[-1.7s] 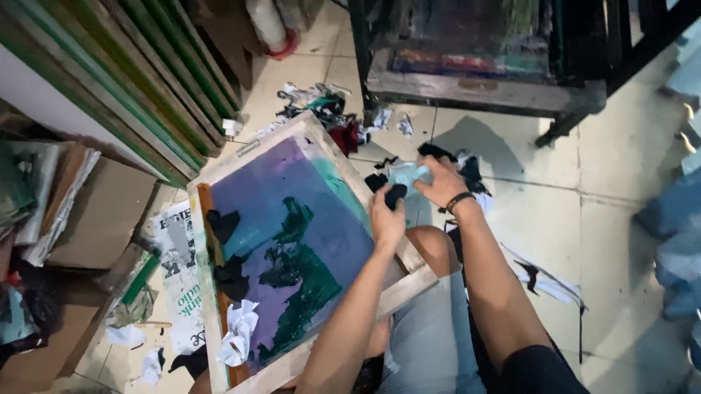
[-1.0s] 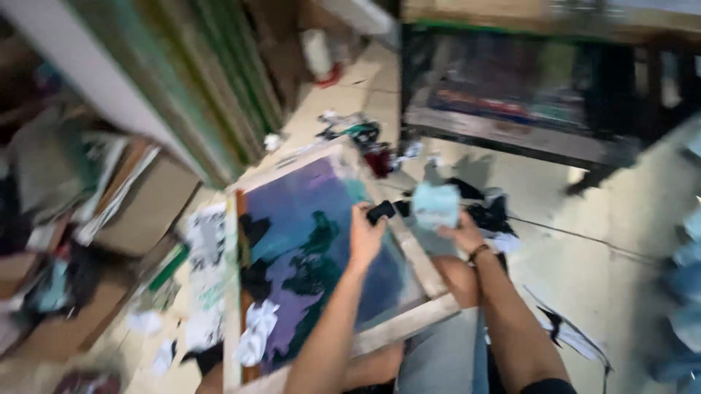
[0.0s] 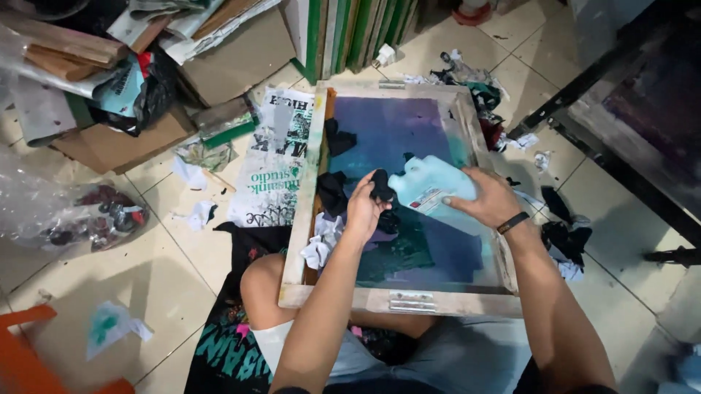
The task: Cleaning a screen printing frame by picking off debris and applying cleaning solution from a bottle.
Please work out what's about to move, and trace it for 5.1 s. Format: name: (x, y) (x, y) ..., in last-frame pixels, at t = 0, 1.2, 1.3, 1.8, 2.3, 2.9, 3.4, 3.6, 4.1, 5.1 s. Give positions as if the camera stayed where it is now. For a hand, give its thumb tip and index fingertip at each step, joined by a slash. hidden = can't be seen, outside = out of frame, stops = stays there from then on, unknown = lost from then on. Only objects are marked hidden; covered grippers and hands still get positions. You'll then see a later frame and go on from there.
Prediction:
light blue plastic solvent bottle: (432, 184) (445, 187) (446, 187) (451, 190) (455, 188) (463, 188) (463, 192) (479, 193) (520, 190) (531, 247)
small black wadded rag: (381, 186) (394, 201) (395, 201) (398, 201) (398, 199) (402, 197) (405, 205) (422, 198) (460, 190) (426, 224)
left hand: (373, 183)/(380, 172) (369, 177)/(394, 186) (370, 180)/(393, 187) (377, 179)/(404, 187) (393, 189)/(402, 188) (394, 187)/(405, 186) (402, 197)/(408, 189) (420, 200)/(423, 184) (448, 186)/(466, 170) (431, 226)/(430, 222)
right hand: (445, 198)/(460, 171) (435, 179)/(466, 160) (437, 177)/(467, 158) (437, 175)/(471, 161) (435, 169)/(471, 159) (445, 166)/(477, 160) (453, 178)/(475, 162) (497, 188)/(503, 169) (565, 200)/(529, 191) (503, 262)/(529, 224)

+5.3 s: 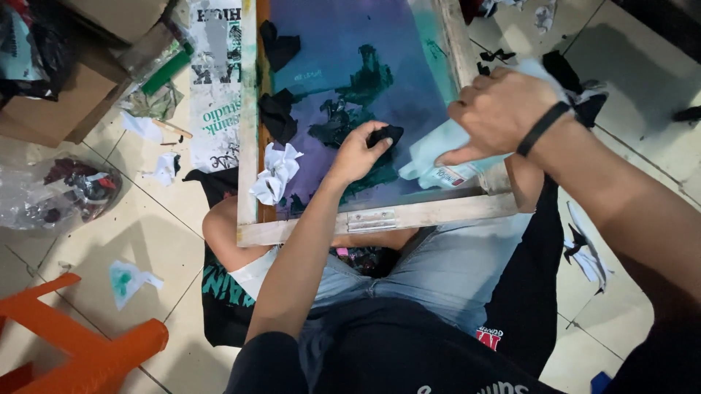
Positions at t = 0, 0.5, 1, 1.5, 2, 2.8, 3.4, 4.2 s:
light blue plastic solvent bottle: (466, 148) (475, 154) (470, 150) (482, 145) (556, 77) (546, 87) (536, 98) (536, 98)
small black wadded rag: (386, 137) (392, 137) (394, 143) (393, 139) (402, 133) (409, 123) (446, 113) (433, 154)
left hand: (390, 139)/(391, 129) (396, 140)/(397, 128) (398, 145)/(400, 133) (396, 141)/(399, 132) (404, 138)/(404, 125) (405, 132)/(413, 111) (444, 104)/(459, 80) (368, 129)/(374, 118)
right hand: (439, 166)/(476, 117) (439, 173)/(487, 131) (433, 159)/(481, 121) (505, 166)/(509, 105) (581, 90)/(577, 90) (527, 112)/(529, 96) (458, 115)/(452, 107) (438, 161)/(434, 159)

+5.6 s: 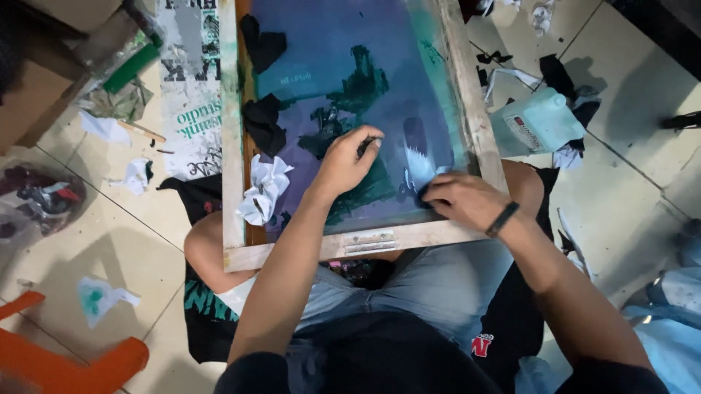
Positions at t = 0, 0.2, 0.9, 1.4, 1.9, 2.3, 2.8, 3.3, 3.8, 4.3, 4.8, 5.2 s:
small black wadded rag: (429, 195) (412, 129) (407, 117) (402, 115) (404, 175) (412, 183) (385, 123) (384, 116) (391, 146) (402, 181) (414, 199) (381, 103)
right hand: (428, 203)/(426, 202) (416, 140)/(416, 135) (408, 119)/(411, 123) (405, 115)/(406, 119) (407, 183)/(406, 181) (415, 190)/(412, 187) (389, 124)/(389, 124) (388, 114)/(384, 116) (398, 152)/(398, 151) (408, 187)/(403, 188) (416, 203)/(418, 206) (383, 104)/(377, 104)

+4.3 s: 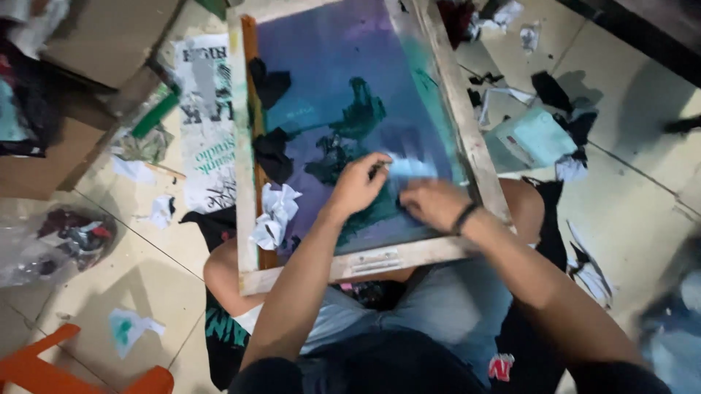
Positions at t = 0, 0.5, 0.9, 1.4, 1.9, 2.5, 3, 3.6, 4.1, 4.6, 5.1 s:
small black wadded rag: (404, 201) (417, 219) (380, 130) (382, 145) (405, 201) (416, 207) (402, 173) (390, 137) (398, 117) (422, 186) (427, 210)
left hand: (385, 168)/(392, 159) (375, 162)/(382, 156) (367, 166)/(374, 158) (378, 160)/(382, 154) (377, 166)/(383, 157) (382, 176)/(387, 169) (379, 169)/(383, 164) (376, 169)/(376, 159) (373, 168)/(378, 160) (373, 164)/(377, 156) (388, 175)/(394, 166)
right hand: (411, 207)/(406, 208) (418, 222)/(421, 225) (382, 131)/(376, 131) (386, 147)/(383, 150) (405, 206)/(405, 208) (419, 209)/(415, 212) (404, 174)/(405, 180) (396, 138)/(388, 137) (401, 119)/(396, 120) (424, 191)/(424, 194) (426, 214)/(423, 216)

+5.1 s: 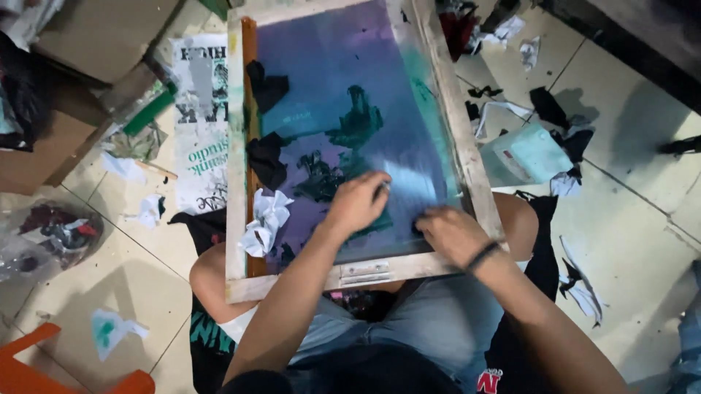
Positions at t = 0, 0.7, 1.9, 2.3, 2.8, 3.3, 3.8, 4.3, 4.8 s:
small black wadded rag: (423, 225) (432, 231) (439, 200) (424, 105) (431, 202) (428, 213) (399, 106) (403, 130) (410, 216)
left hand: (385, 190)/(392, 181) (388, 193)/(397, 187) (371, 186)/(376, 179) (374, 188)/(383, 180) (378, 190)/(385, 183) (370, 186)/(380, 178) (367, 186)/(375, 180) (370, 184)/(377, 175) (370, 180)/(378, 173)
right hand: (422, 229)/(419, 231) (431, 237)/(436, 238) (448, 203)/(453, 209) (423, 112)/(426, 111) (432, 203)/(433, 205) (431, 213)/(434, 222) (402, 107)/(402, 111) (406, 132)/(407, 136) (413, 221)/(410, 221)

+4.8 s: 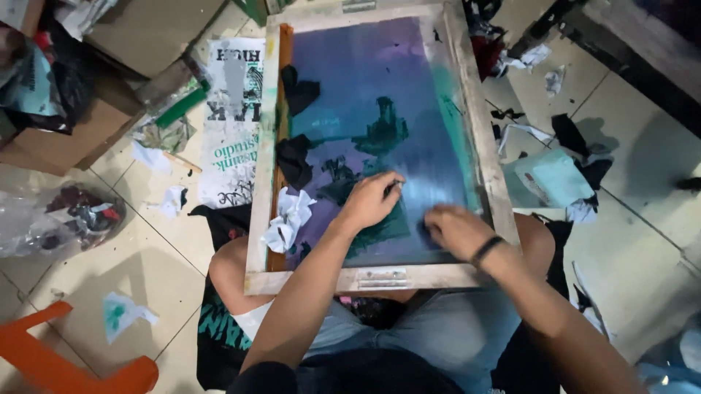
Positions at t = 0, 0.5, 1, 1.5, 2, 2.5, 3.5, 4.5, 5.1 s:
small black wadded rag: (430, 225) (422, 218) (400, 152) (414, 167) (428, 247) (413, 161) (413, 195) (402, 182) (396, 175)
left hand: (397, 186)/(405, 180) (386, 178)/(392, 172) (377, 179)/(383, 171) (394, 186)/(403, 179) (392, 185)/(400, 178) (380, 183)/(389, 180) (396, 195)/(403, 184) (383, 191)/(386, 181) (382, 189)/(384, 179)
right hand: (433, 230)/(430, 230) (426, 224)/(423, 224) (400, 152)/(398, 151) (417, 171)/(415, 169) (427, 247)/(426, 254) (418, 165)/(414, 170) (413, 202)/(415, 201) (404, 189)/(406, 191) (395, 182)/(399, 181)

